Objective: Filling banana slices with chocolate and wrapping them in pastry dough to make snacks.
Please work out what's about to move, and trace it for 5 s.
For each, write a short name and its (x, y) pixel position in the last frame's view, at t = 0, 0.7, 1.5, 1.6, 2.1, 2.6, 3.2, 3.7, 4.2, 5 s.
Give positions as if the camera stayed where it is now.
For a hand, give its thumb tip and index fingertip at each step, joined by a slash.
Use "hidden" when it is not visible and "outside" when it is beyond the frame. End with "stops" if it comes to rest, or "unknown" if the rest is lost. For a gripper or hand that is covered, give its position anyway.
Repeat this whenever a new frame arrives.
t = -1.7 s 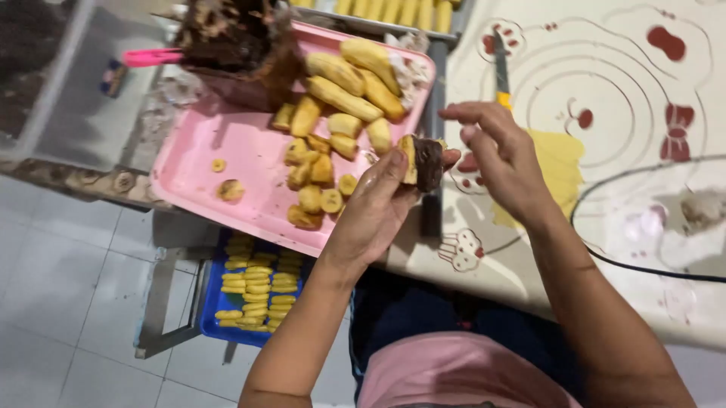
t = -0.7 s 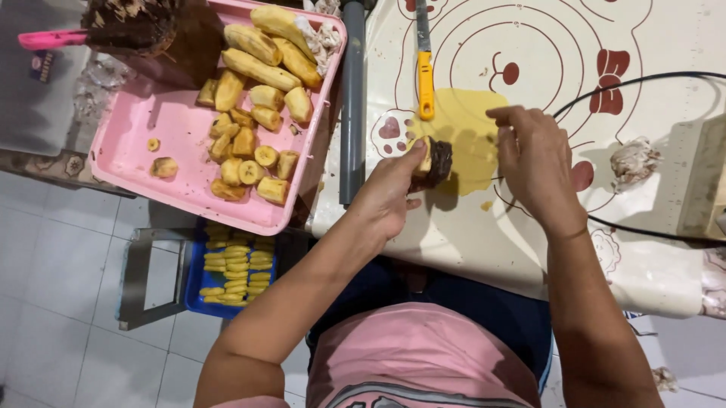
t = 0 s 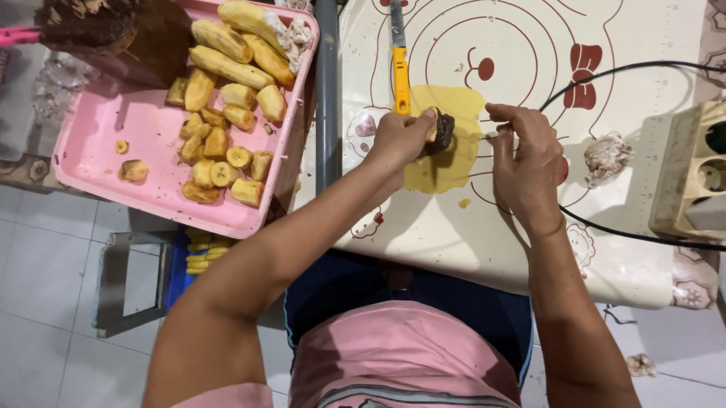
crumpled white tissue: (292, 37) (292, 37) (292, 37) (292, 37) (292, 37) (292, 37) (292, 37) (281, 43) (321, 155) (346, 168)
left hand: (434, 115)/(424, 130) (425, 118)/(418, 131) (423, 120)/(416, 132) (420, 122)/(415, 134) (426, 129)/(421, 140) (358, 85)/(385, 98) (223, 134)/(273, 100) (204, 137)/(239, 95) (235, 150)/(263, 90) (347, 199)/(342, 160)
right hand: (512, 132)/(487, 108) (484, 148)/(477, 129) (448, 155)/(472, 129) (450, 153)/(474, 128) (459, 151)/(484, 130) (476, 141)/(479, 132) (349, 83)/(342, 52) (291, 43)/(294, 35) (331, 170)/(330, 163) (342, 164)/(338, 175)

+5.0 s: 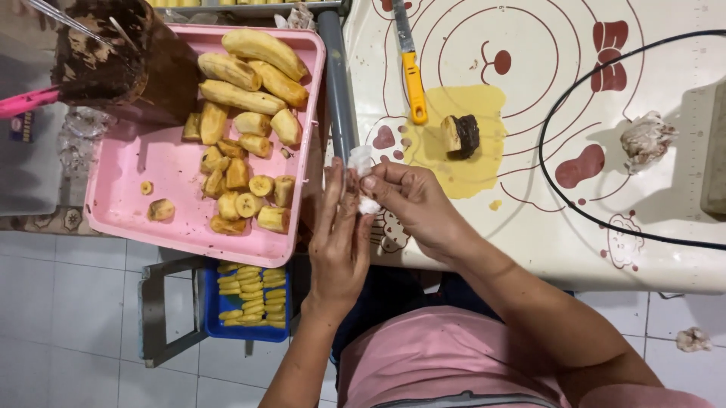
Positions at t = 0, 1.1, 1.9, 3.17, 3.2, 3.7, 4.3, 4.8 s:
knife with yellow handle: (408, 53) (397, 110) (554, 183) (541, 158) (544, 159) (553, 147) (549, 175) (535, 192)
crumpled white tissue: (364, 181) (377, 91) hidden (375, 72) stops
left hand: (369, 213)/(360, 174) (364, 96)/(375, 92) (370, 58)/(371, 33) (486, 105)/(495, 86) (487, 105)/(495, 89) (486, 107)/(495, 84) (488, 119)/(491, 111) (481, 121)/(478, 113)
right hand: (360, 178)/(357, 189) (413, 137)/(416, 122) (549, 216)/(574, 179) (539, 182)/(549, 157) (540, 182)/(550, 157) (549, 172)/(557, 144) (547, 205)/(550, 180) (522, 223)/(537, 201)

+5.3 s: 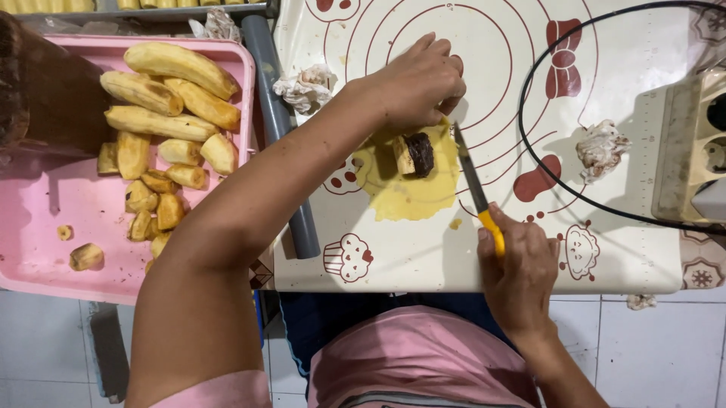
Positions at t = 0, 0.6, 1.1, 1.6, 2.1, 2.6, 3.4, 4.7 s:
knife with yellow handle: (482, 211) (476, 226) (502, 212) (469, 128) stops
left hand: (437, 120)/(437, 116) (434, 121)/(436, 116) (429, 124)/(433, 122) (431, 126)/(431, 129) (427, 126)/(432, 129) (424, 122)/(427, 130) (416, 122)/(428, 124) (410, 127)/(413, 130)
right hand: (485, 228)/(497, 209) (477, 248)/(486, 226) (507, 233)/(519, 211) (453, 163)/(461, 137) (449, 168)/(458, 144) (449, 170)/(456, 169) (451, 173)/(450, 150) (446, 192)/(435, 159)

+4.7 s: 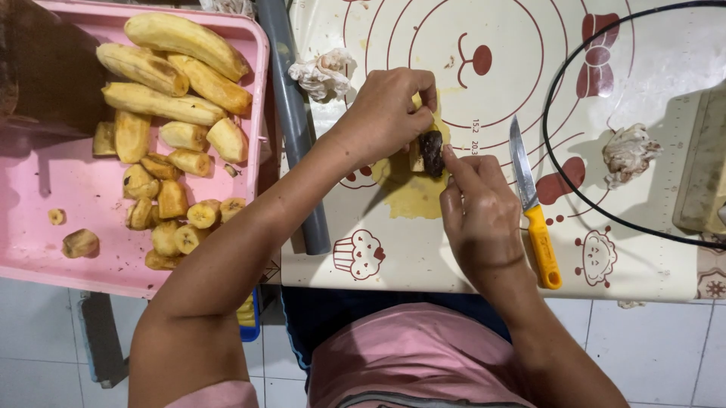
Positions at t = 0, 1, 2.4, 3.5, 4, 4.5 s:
yellow pastry dough sheet: (416, 162) (413, 161) (411, 144) (411, 131) stops
left hand: (421, 116)/(423, 119) (448, 116)/(425, 116) (389, 93)/(388, 87) (361, 87)/(429, 66) (324, 164)/(327, 117) (373, 183)/(371, 152)
right hand: (455, 189)/(446, 153) (459, 204)/(457, 178) (451, 199)/(452, 169) (521, 221)/(531, 203) (683, 317)/(667, 322) unknown

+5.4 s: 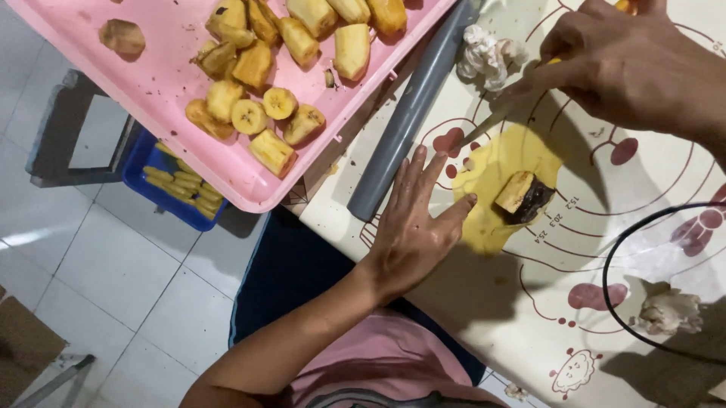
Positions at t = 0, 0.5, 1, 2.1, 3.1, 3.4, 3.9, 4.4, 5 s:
knife with yellow handle: (539, 77) (517, 99) (593, 72) (620, 70) stops
left hand: (463, 223)/(476, 201) (469, 219)/(481, 200) (475, 179)/(457, 164) (473, 188)/(461, 171) (484, 193)/(479, 178) (487, 198)/(498, 175) (507, 218)/(506, 215) (509, 215)/(513, 209) (515, 228)/(518, 209)
right hand: (568, 84)/(530, 92) (557, 104)/(502, 122) (618, 61)/(576, 71) (512, 171)/(503, 156) (518, 173)/(516, 167) (531, 177)/(523, 171) (567, 186)/(528, 175) (580, 196)/(537, 183) (579, 196)/(538, 189)

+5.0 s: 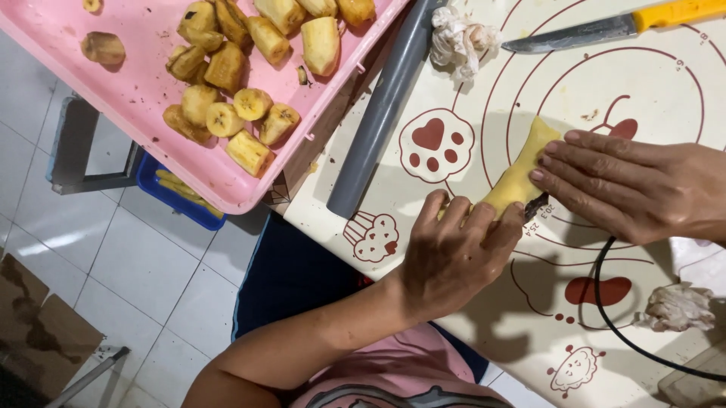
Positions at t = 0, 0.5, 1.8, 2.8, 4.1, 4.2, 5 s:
yellow pastry dough sheet: (517, 181) (519, 181) (560, 233) (556, 244) (562, 246) stops
knife with yellow handle: (628, 24) (628, 24) (628, 24) (628, 24) (578, 63) (564, 107) (490, 337)
left hand: (513, 222)/(514, 203) (515, 230)/(519, 201) (536, 240)/(534, 198) (535, 245)/(522, 212) (467, 261)/(472, 248) (467, 257)/(472, 237) (467, 278)/(478, 241)
right hand: (584, 180)/(538, 177) (592, 189)/(541, 180) (599, 294)/(602, 270) (578, 263)/(576, 240) (602, 80)/(608, 114) (662, 78)/(640, 126) (466, 364)/(488, 321)

